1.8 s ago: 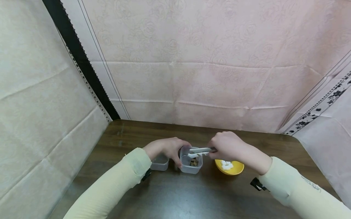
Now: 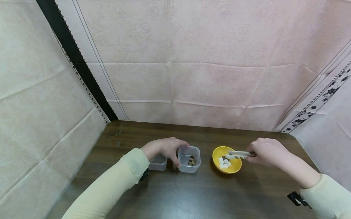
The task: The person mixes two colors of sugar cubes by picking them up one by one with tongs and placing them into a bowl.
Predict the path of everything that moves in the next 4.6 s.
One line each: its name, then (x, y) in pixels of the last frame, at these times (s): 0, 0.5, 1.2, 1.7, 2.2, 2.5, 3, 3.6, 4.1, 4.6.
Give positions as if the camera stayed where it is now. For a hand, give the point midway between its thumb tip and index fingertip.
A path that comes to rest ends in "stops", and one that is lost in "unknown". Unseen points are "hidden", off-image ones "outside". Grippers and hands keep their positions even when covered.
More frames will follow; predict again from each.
white tongs: (240, 155) (241, 157) (240, 153) (227, 148) (214, 149) (207, 150) (201, 152) (197, 154) stops
brown sugar cube: (229, 155) (230, 158) (232, 161) (232, 161) hidden hidden hidden hidden hidden hidden
right hand: (249, 158) (248, 160) (248, 157) (239, 152) (224, 153) (218, 153) (210, 153) (205, 154) (202, 153) (202, 153)

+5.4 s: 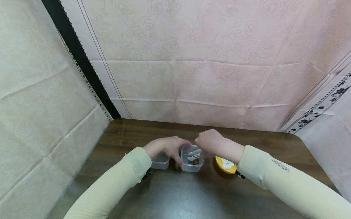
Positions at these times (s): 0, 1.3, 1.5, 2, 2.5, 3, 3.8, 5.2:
white tongs: (195, 155) (197, 153) (200, 152) (204, 152) (210, 150) (225, 148) (244, 155) (240, 150)
brown sugar cube: hidden (190, 154) (191, 153) (195, 152) (200, 150) (213, 147) (234, 154) (234, 157)
right hand: (202, 152) (205, 153) (209, 153) (214, 154) (222, 154) (238, 153) (253, 159) (249, 155)

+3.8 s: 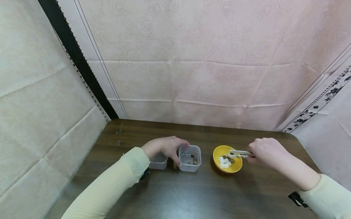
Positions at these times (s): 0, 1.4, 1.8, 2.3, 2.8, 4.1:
white tongs: (241, 154) (237, 149) (224, 147) (210, 151) (201, 155) (194, 158)
right hand: (250, 158) (245, 154) (236, 152) (221, 154) (210, 155) (201, 155)

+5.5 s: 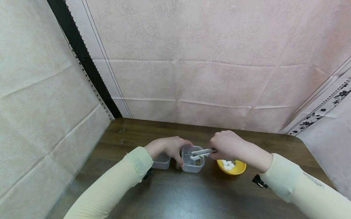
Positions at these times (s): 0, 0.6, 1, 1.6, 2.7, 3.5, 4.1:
white tongs: (203, 153) (213, 152) (223, 150) (238, 150) (240, 154) (234, 148) (217, 150)
brown sugar cube: (194, 155) (202, 153) (211, 150) (227, 150) (230, 154) (228, 157) hidden
right hand: (212, 155) (226, 155) (235, 154) (248, 154) (248, 157) (247, 152) (228, 153)

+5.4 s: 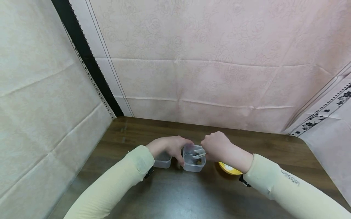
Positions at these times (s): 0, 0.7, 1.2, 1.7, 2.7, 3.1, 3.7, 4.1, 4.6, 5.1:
white tongs: (200, 153) (198, 154) (199, 154) (197, 153) (196, 155) (197, 156) (208, 151) (215, 150) (227, 149) (242, 151)
brown sugar cube: hidden hidden hidden hidden hidden hidden (197, 152) (204, 150) (215, 148) (230, 149)
right hand: (208, 152) (206, 154) (208, 152) (205, 152) (204, 153) (204, 154) (216, 154) (227, 154) (240, 153) (253, 156)

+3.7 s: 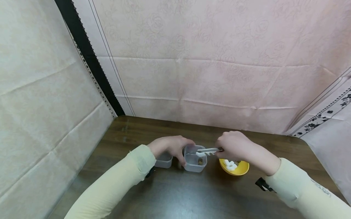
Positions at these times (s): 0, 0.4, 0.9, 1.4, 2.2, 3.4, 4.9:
white tongs: (210, 151) (217, 151) (229, 150) (244, 152) (246, 155) (238, 149) (203, 155)
brown sugar cube: (199, 152) (206, 151) (217, 148) (232, 150) (236, 154) (237, 157) hidden
right hand: (218, 154) (229, 154) (242, 154) (255, 157) (255, 159) (252, 154) (213, 154)

